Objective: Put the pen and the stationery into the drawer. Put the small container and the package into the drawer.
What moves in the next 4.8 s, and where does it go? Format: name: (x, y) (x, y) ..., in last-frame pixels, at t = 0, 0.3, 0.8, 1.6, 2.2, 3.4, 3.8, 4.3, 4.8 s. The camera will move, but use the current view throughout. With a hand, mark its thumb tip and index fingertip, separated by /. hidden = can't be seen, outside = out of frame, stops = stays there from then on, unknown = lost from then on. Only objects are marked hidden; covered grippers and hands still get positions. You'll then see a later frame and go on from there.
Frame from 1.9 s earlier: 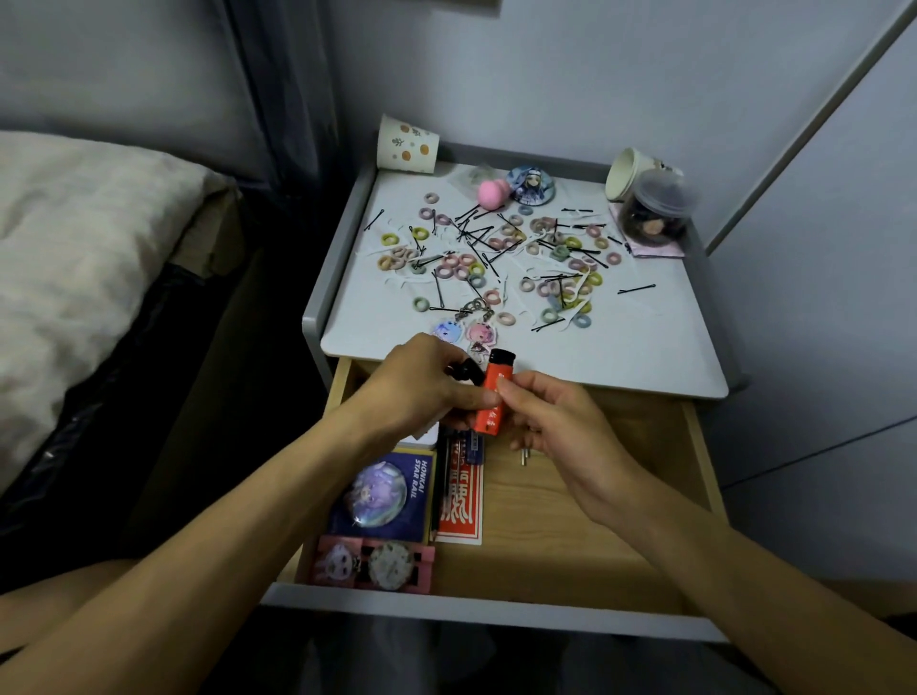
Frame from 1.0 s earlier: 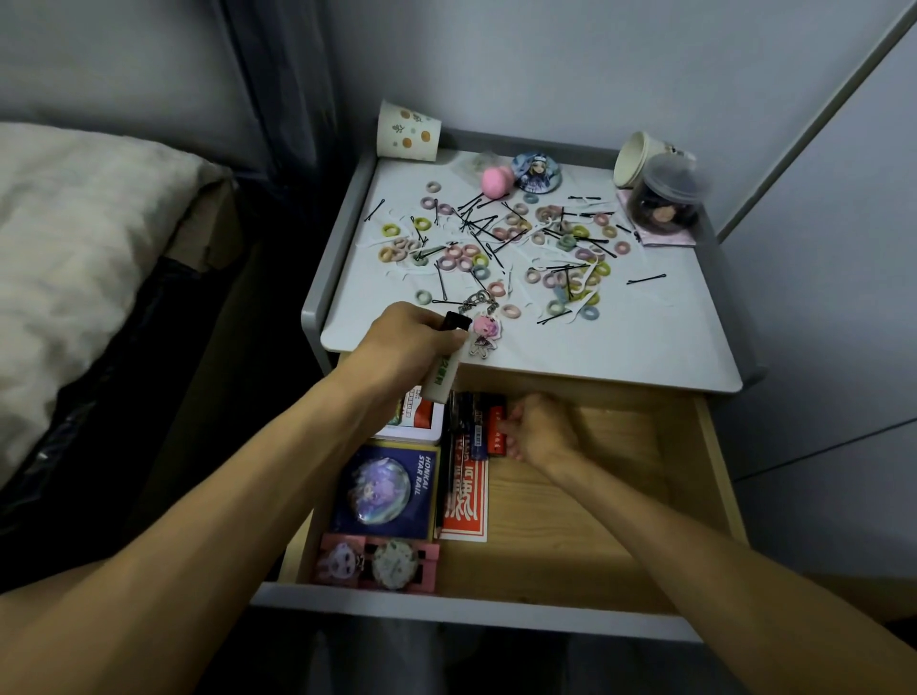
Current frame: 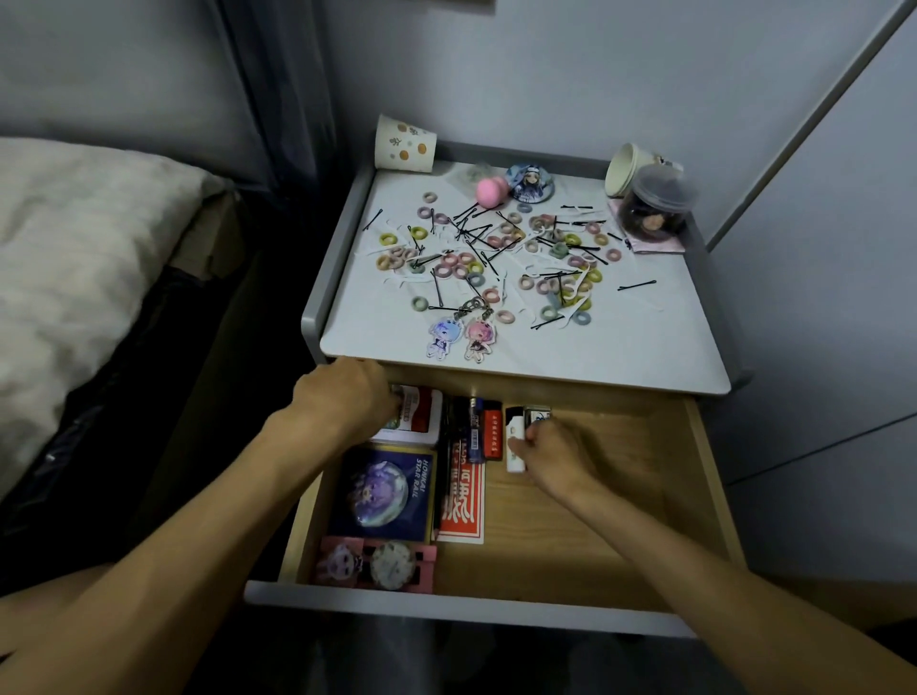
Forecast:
small round lidded plastic container: (656, 203) (656, 203) (656, 203) (656, 203) (656, 203) (656, 203) (656, 203) (652, 185) (641, 181)
round blue anime badge: (529, 183) (529, 183) (529, 183) (529, 183) (529, 183) (529, 183) (529, 183) (539, 181) (546, 166)
left hand: (394, 391)/(369, 381) (388, 390)/(369, 382) (386, 387)/(371, 383) (387, 386)/(370, 383) (437, 352)/(418, 360) (515, 172)/(497, 174) (510, 176)/(500, 177) (546, 187)/(533, 165) (545, 170)/(541, 140)
right hand: (511, 440)/(514, 452) (506, 428)/(511, 437) (528, 429)/(519, 445) (528, 426)/(544, 423) (527, 409)/(524, 411) (558, 218)/(547, 217) (645, 214)/(654, 199) (621, 200)/(681, 148) (608, 207)/(668, 141)

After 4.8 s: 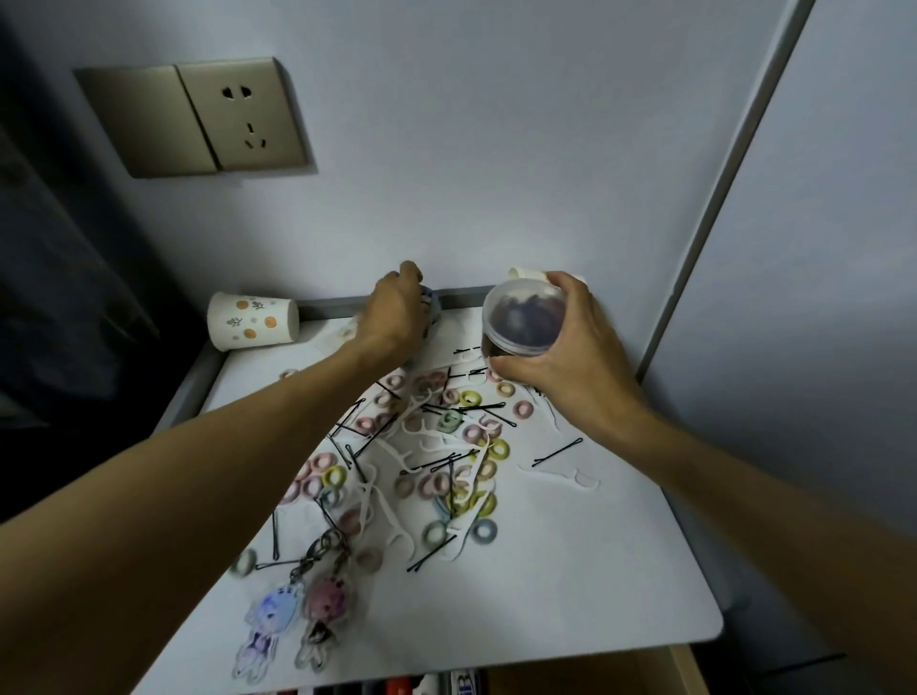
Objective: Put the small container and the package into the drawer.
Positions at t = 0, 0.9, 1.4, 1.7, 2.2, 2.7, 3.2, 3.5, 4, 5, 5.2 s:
small round lidded plastic container: (521, 324) outside outside outside outside stops
round blue anime badge: (427, 307) outside outside outside outside outside outside outside stops
flat pink package: (544, 388) (544, 388) (544, 388) (544, 388) (544, 388) (544, 388) (544, 388) (544, 388) (541, 359) (504, 351) (486, 380)
pink makeup sponge: (367, 349) (367, 349) (367, 349) (367, 349) (367, 349) (367, 349) (367, 349) (367, 349) (367, 349) (373, 323) (393, 348)
left hand: (424, 313)/(413, 280) outside outside outside outside outside outside outside (358, 417)/(370, 427) (369, 326)/(369, 346) (395, 318)/(403, 341)
right hand: (488, 364)/(542, 271) outside outside outside outside outside outside outside/(287, 665) (544, 391)/(545, 348) (546, 375)/(534, 336) (535, 409)/(518, 360)

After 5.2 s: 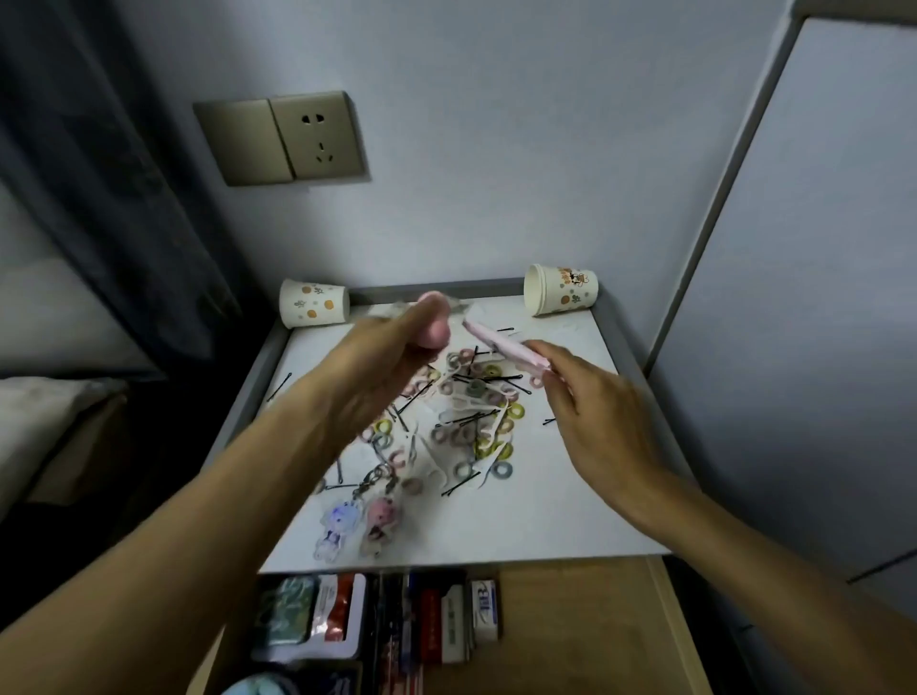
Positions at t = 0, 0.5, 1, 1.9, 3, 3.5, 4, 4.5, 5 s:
flat pink package: (506, 345) (368, 563) (397, 560) (453, 510) (478, 496) (490, 502) (491, 646) (575, 663) (563, 655)
pink makeup sponge: (433, 322) (325, 506) (326, 500) (459, 482) (482, 477) (494, 488) (479, 630) (572, 661) (552, 663)
blue and pink character keychains: (361, 517) (361, 517) (361, 517) (361, 517) (371, 512) (382, 519) (340, 512) (412, 672) (436, 664)
left hand: (435, 298)/(440, 316) (339, 481)/(375, 502) (346, 488)/(369, 476) (359, 505)/(320, 471) (384, 517)/(355, 518) (399, 518)/(370, 492) (359, 527)/(348, 471) (431, 674)/(431, 624) (456, 660)/(455, 616)
right hand: (544, 371)/(532, 333) (442, 552)/(413, 513) (413, 539)/(411, 478) (465, 465)/(454, 458) (479, 461)/(477, 446) (491, 470)/(482, 458) (469, 611)/(466, 592) (557, 639)/(565, 634) (551, 665)/(527, 602)

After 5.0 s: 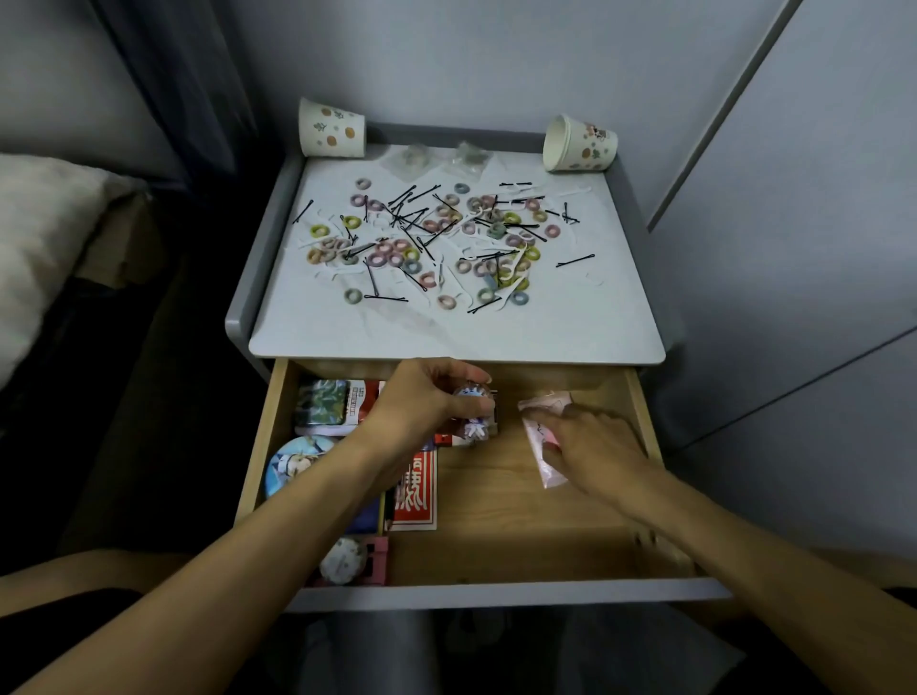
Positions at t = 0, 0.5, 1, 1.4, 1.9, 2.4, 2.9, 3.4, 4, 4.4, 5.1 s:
flat pink package: (550, 437) (570, 429) stops
pink makeup sponge: (549, 431) hidden hidden hidden hidden (593, 404) stops
blue and pink character keychains: (476, 410) (471, 401) (468, 404) (464, 412) (449, 411) (464, 409) (460, 444) (443, 468) stops
left hand: (491, 408)/(490, 382) (486, 395)/(484, 371) (484, 397)/(481, 374) (478, 406)/(476, 384) (462, 406)/(461, 372) (469, 406)/(474, 373) (456, 411)/(455, 390) (449, 438)/(457, 410) (444, 432)/(453, 415) (441, 430)/(451, 419) (417, 257)/(419, 269)
right hand: (542, 440)/(526, 402) (551, 445)/(543, 403) (575, 429)/(582, 384) (609, 441)/(592, 410) (608, 441)/(599, 412) (466, 412)/(477, 366) (453, 464)/(459, 425) (443, 478)/(442, 479) (460, 471)/(463, 474) (467, 474)/(474, 483) (503, 329)/(495, 333)

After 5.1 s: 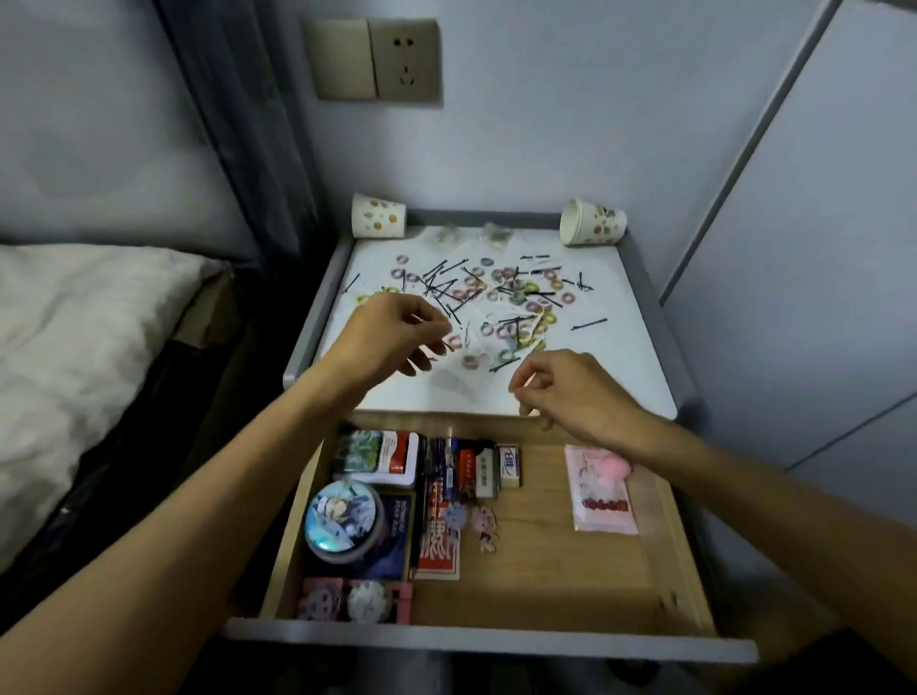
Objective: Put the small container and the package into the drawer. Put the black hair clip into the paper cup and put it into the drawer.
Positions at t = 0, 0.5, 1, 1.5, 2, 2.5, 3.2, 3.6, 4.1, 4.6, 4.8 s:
small clear plastic bag: (496, 234) (496, 234) (489, 229) (506, 199) (501, 357) (488, 428) (497, 449) (548, 483) (544, 460) stops
small clear plastic bag: (446, 236) (446, 236) (451, 226) (458, 211) (478, 375) (465, 415) (453, 437) (460, 465) (468, 470) (522, 466) (549, 462)
left hand: (443, 320)/(445, 329) (437, 244)/(429, 235) (445, 228)/(436, 217) (465, 221)/(467, 209) (512, 334)/(505, 371) (493, 394)/(487, 419) (458, 411)/(469, 432) (459, 464)/(468, 445) (466, 460)/(470, 445) (479, 451)/(477, 434) (475, 446)/(472, 434)
right hand: (519, 381)/(511, 384) (494, 234)/(497, 221) (496, 229)/(498, 226) (511, 192)/(516, 194) (502, 380)/(507, 372) (481, 425)/(494, 409) (505, 463)/(509, 446) (544, 490)/(540, 475) (523, 463)/(525, 451) (527, 470)/(527, 457) (554, 471)/(545, 455)

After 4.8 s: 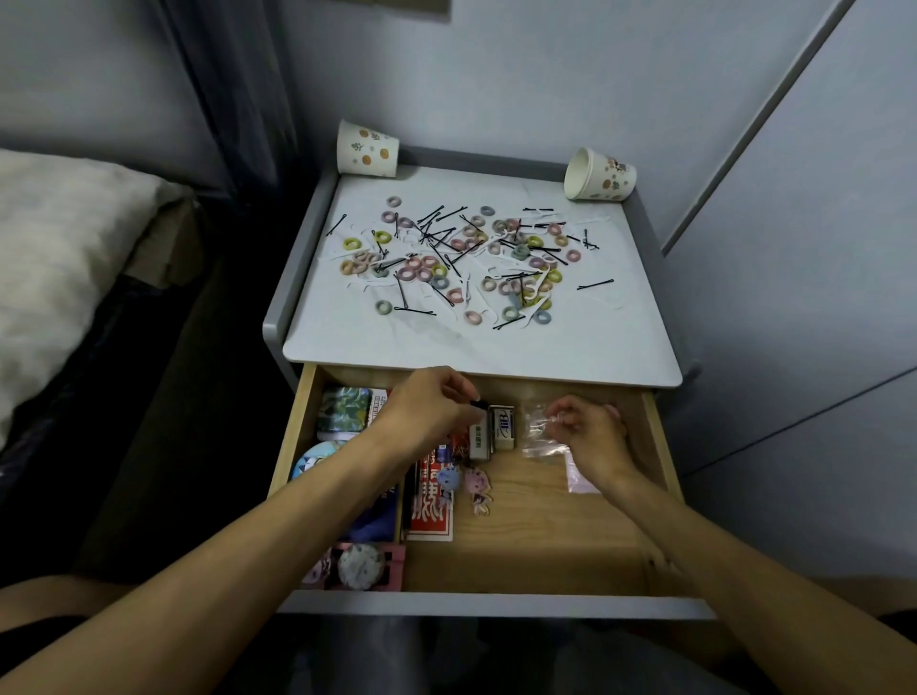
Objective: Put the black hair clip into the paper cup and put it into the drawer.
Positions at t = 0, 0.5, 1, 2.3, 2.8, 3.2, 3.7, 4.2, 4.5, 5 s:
paper cup with orange cartoon print: (598, 175) (598, 175) (598, 175) (568, 146) (510, 193) (410, 233) (437, 254) (459, 256) stops
paper cup with orange pattern: (628, 179) (628, 179) (628, 179) (597, 181) stops
black hair clip: (595, 284) (595, 284) (595, 284) (595, 284) (593, 285) (591, 285) (589, 286) (594, 239) (590, 247) (589, 255)
left hand: (480, 414)/(477, 400) (497, 398)/(495, 396) (529, 275)/(530, 281) (550, 130)/(549, 146) (491, 149)/(483, 180) (456, 193)/(392, 182) (478, 218)/(434, 193) (503, 223)/(455, 199) (507, 210)/(460, 200) (504, 222)/(457, 203)
right hand: (551, 439)/(544, 424) (541, 442)/(541, 420) (587, 282)/(583, 267) (602, 208)/(606, 164) (523, 174)/(512, 151) (553, 256)/(547, 243) (594, 282)/(595, 286) (590, 240)/(596, 241) (578, 236)/(585, 243) (579, 250)/(590, 255)

